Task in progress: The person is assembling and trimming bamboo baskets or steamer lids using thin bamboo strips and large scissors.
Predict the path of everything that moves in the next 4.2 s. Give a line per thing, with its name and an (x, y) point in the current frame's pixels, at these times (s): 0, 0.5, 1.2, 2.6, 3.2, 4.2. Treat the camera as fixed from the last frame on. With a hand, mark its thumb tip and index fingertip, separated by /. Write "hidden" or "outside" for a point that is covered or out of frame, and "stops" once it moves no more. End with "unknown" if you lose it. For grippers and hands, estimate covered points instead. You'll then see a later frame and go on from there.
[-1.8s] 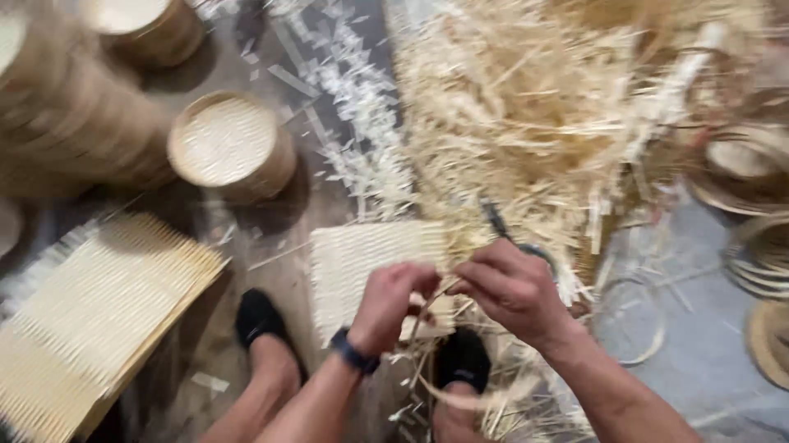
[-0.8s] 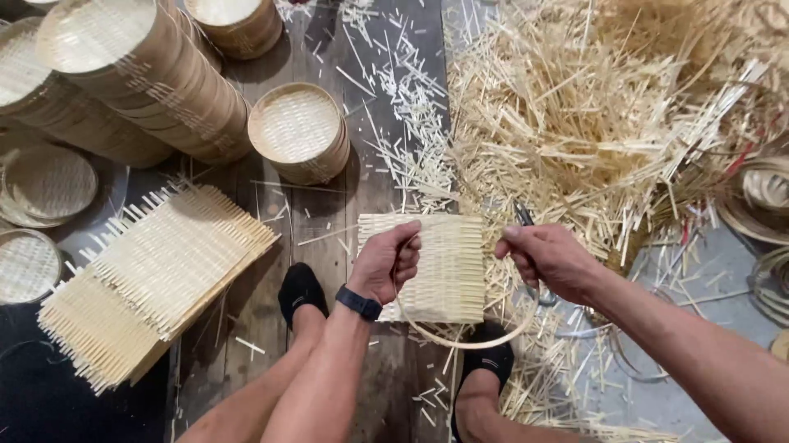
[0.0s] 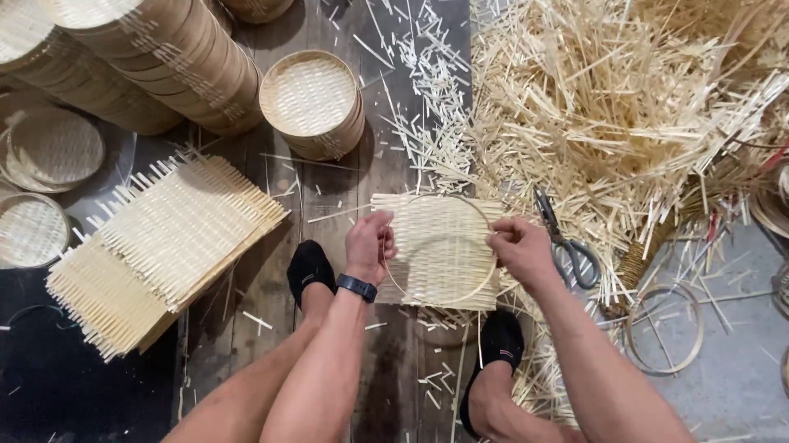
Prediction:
square woven bamboo mat: (436, 251) (436, 251) (436, 251) (440, 241) (433, 240) (447, 232)
left hand: (387, 210)/(386, 222) (385, 246)/(379, 239) (387, 255)/(380, 250) (422, 203)/(424, 202) (420, 194)/(416, 204) (470, 244)/(426, 206)
right hand: (485, 237)/(488, 232) (471, 241)/(476, 237) (472, 239)/(477, 236) (436, 272)/(434, 278) (448, 192)/(444, 197) (552, 286)/(570, 271)

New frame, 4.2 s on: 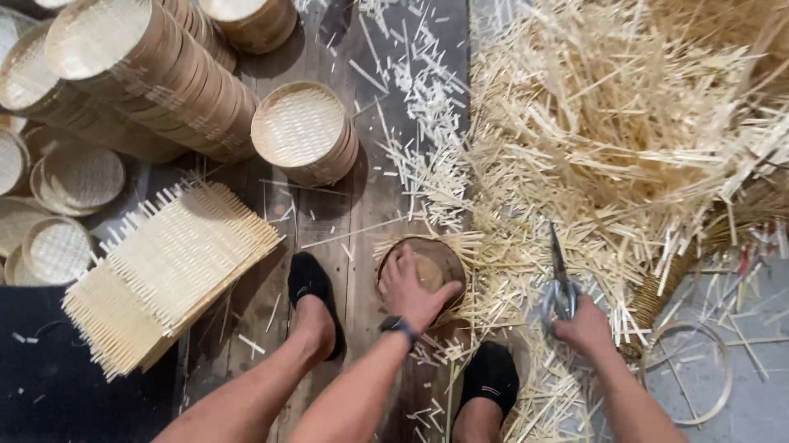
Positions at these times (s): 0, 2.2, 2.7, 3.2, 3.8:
square woven bamboo mat: (428, 273) hidden hidden hidden (437, 318)
large grey-handled scissors: (561, 283) hidden hidden hidden (525, 326)
round brown wooden mold: (422, 278) hidden hidden (439, 306) (445, 311)

